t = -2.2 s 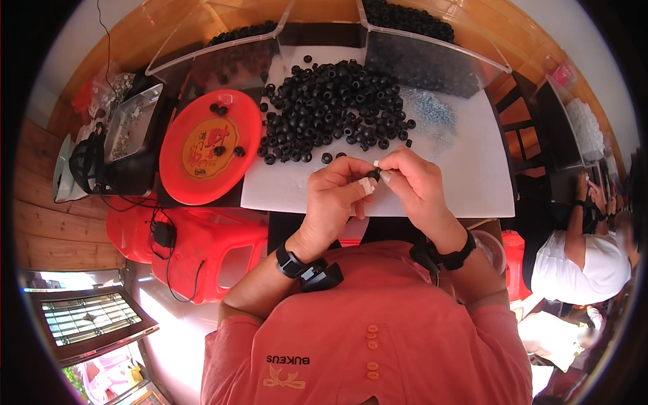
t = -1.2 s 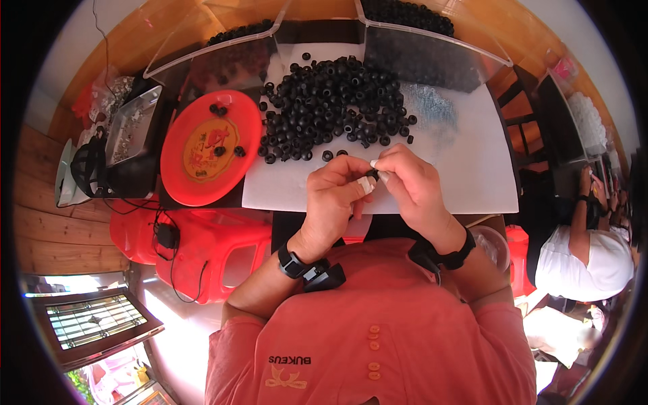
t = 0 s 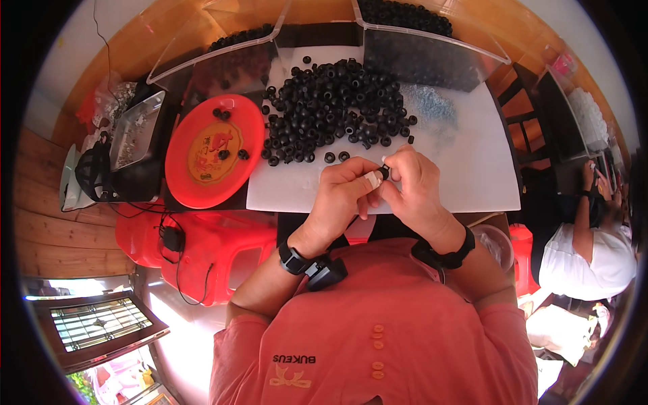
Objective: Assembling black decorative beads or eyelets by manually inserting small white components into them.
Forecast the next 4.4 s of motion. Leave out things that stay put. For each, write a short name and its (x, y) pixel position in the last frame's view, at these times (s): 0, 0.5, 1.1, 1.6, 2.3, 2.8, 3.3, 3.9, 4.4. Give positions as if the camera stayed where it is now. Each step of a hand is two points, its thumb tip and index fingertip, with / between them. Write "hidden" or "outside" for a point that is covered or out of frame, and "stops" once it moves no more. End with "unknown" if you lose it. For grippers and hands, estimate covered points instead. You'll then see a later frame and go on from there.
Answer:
black round bead: (383, 173) (383, 182) (387, 181) (390, 180) (390, 179) (391, 177) (320, 145) (233, 113) (233, 113)
left hand: (375, 173)/(385, 174) (379, 182)/(384, 184) (371, 192)/(387, 181) (383, 187)/(390, 177) (385, 180)/(387, 178) (385, 174)/(387, 173) (296, 162)/(292, 153) (328, 165)/(335, 154) (336, 162)/(347, 149)
right hand: (383, 180)/(389, 166) (378, 192)/(391, 175) (385, 189)/(396, 181) (396, 182)/(393, 175) (399, 175)/(400, 175) (399, 174)/(397, 170) (438, 167)/(439, 156) (437, 167)/(439, 165) (435, 173)/(430, 165)

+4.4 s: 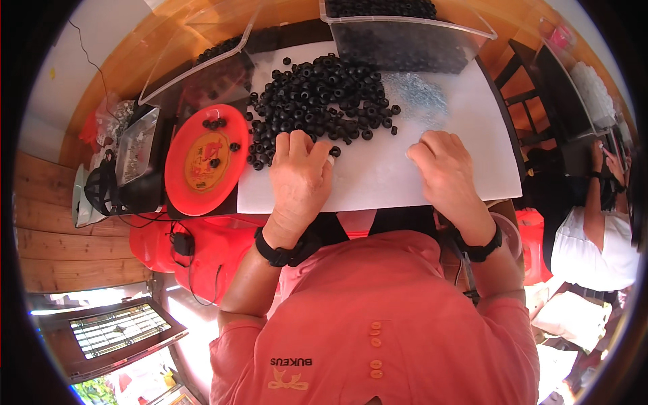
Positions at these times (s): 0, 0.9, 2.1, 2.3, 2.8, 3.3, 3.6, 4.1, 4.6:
black round bead: (335, 152) (370, 165) (358, 170) (350, 166) stops
small black insert: (394, 130) (394, 130) (394, 130) (394, 130) (392, 135) (391, 147) (384, 148) (370, 149) (354, 156)
left hand: (321, 160)/(329, 146) (360, 171)/(367, 162) (356, 175)/(362, 164) (350, 173)/(356, 161) (352, 175)/(356, 163) (349, 175)/(355, 158) (350, 176)/(355, 159) (345, 168)/(352, 153) (350, 169)/(355, 156)
right hand: (425, 162)/(417, 155) (426, 155)/(428, 150) (408, 138)/(408, 126) (406, 133)/(406, 126) (403, 137)/(401, 132) (406, 147)/(401, 142) (394, 146)/(394, 142) (378, 152)/(377, 146) (365, 157)/(360, 151)

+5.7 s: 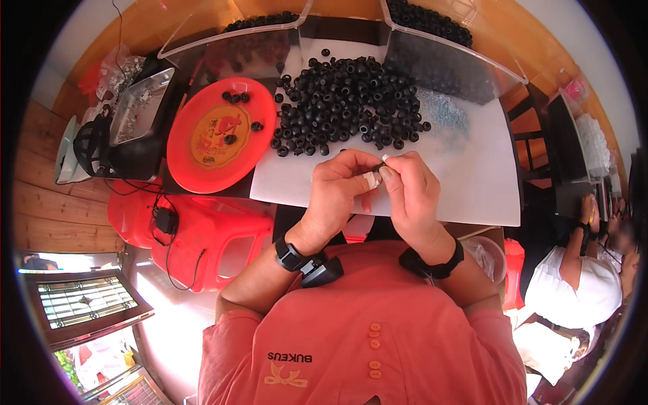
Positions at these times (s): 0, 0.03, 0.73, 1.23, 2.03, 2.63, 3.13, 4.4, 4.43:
black round bead: (379, 171) (378, 171) (380, 171) (379, 173) (378, 172) (387, 173) (386, 178) (403, 183) (404, 182)
left hand: (377, 174)/(380, 165) (377, 174)/(380, 166) (377, 176)/(379, 167) (377, 176)/(379, 170) (378, 172)/(381, 166) (381, 172)/(386, 176) (383, 174)/(387, 179) (400, 181)/(398, 179) (400, 181)/(399, 179)
right hand: (387, 167)/(391, 163) (388, 167)/(393, 163) (395, 175)/(388, 162) (390, 185)/(388, 168) (383, 187)/(388, 170) (383, 178)/(393, 166) (378, 179)/(394, 175) (407, 180)/(412, 178) (407, 179)/(413, 178)

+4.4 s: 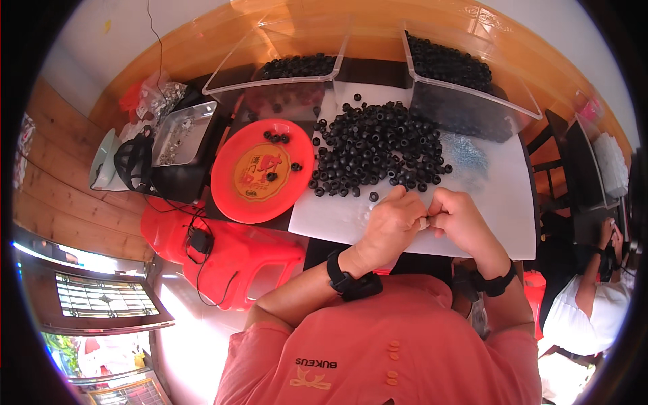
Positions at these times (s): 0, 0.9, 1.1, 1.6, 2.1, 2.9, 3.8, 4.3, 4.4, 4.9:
black round bead: (426, 221) (404, 209) (301, 166) (285, 179) stops
black round bead: (374, 196) (374, 196) (374, 196) (374, 196) (374, 196) (374, 196) (380, 199) (383, 200) (384, 201) (394, 213)
left hand: (423, 220)/(422, 219) (401, 211)/(402, 205) (306, 176)/(305, 165) (381, 151)/(383, 147) (373, 148)/(380, 145) (381, 149)/(391, 146) (371, 198)/(373, 189) (375, 208)/(379, 202) (377, 205)/(377, 199) (389, 213)/(399, 203)
right hand: (430, 218)/(434, 217) (434, 216)/(433, 196) (436, 221)/(438, 203) (434, 227)/(435, 215) (434, 227)/(435, 219) (433, 229)/(436, 220) (425, 202)/(422, 196) (435, 217)/(433, 213) (435, 213)/(433, 210) (429, 216)/(432, 211)

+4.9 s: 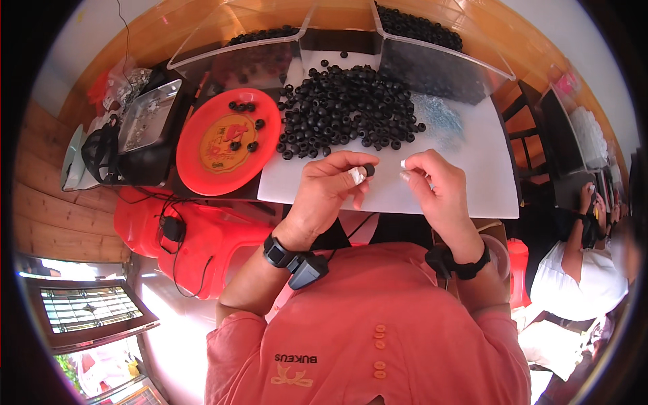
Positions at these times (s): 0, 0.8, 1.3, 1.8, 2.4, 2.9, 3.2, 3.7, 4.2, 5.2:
black round bead: (369, 170) (373, 166) (389, 169) (389, 172) (382, 177) (352, 166) (351, 166) (355, 168) (363, 175) (380, 170)
small black insert: hidden hidden hidden hidden hidden (379, 148) (381, 146) (403, 170) (398, 168) (386, 164)
left hand: (363, 171)/(373, 161) (361, 166)/(375, 159) (379, 166)/(390, 158) (377, 171)/(388, 165) (374, 174)/(383, 168) (342, 167)/(355, 160) (340, 169)/(354, 159) (346, 169)/(356, 161) (354, 176)/(362, 165) (378, 176)/(384, 164)
right hand: (406, 174)/(409, 168) (405, 178)/(406, 171) (399, 166)/(405, 160) (392, 178)/(400, 175) (400, 192)/(399, 176) (391, 150)/(385, 144) (389, 148)/(384, 143) (421, 163)/(420, 159) (402, 174)/(403, 171) (396, 168)/(395, 160)

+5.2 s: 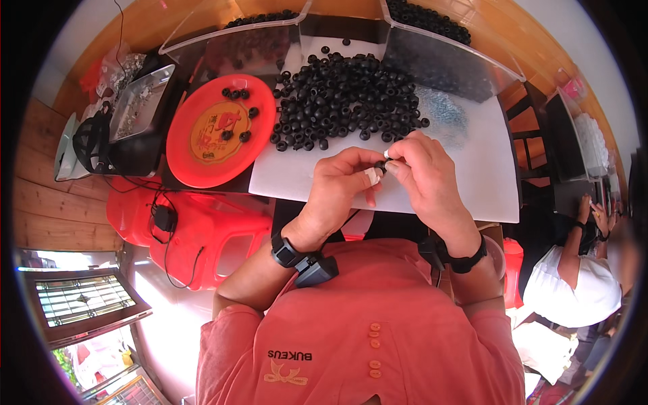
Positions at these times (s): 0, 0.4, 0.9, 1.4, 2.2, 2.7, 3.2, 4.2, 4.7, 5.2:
black round bead: (381, 167) (377, 166) (378, 168) (376, 168) (374, 166) (376, 165) (386, 178) (224, 93) stops
black round bead: (364, 135) (364, 135) (364, 135) (364, 135) (364, 135) (364, 135) (364, 135) (364, 135) (367, 147) (369, 158)
left hand: (378, 173)/(385, 160) (374, 170)/(382, 160) (374, 172)/(380, 161) (374, 171)/(380, 160) (369, 167)/(374, 159) (368, 160)/(374, 156) (380, 175)/(387, 184) (354, 141)/(366, 129) (351, 141)/(355, 137) (363, 160)/(368, 151)
right hand: (397, 165)/(397, 157) (387, 162)/(393, 160) (392, 171)/(394, 161) (393, 169)/(392, 159) (385, 171)/(390, 163) (372, 177)/(385, 170) (380, 183)/(395, 176) (447, 170)/(448, 167) (445, 179)/(446, 178) (448, 181)/(447, 175)

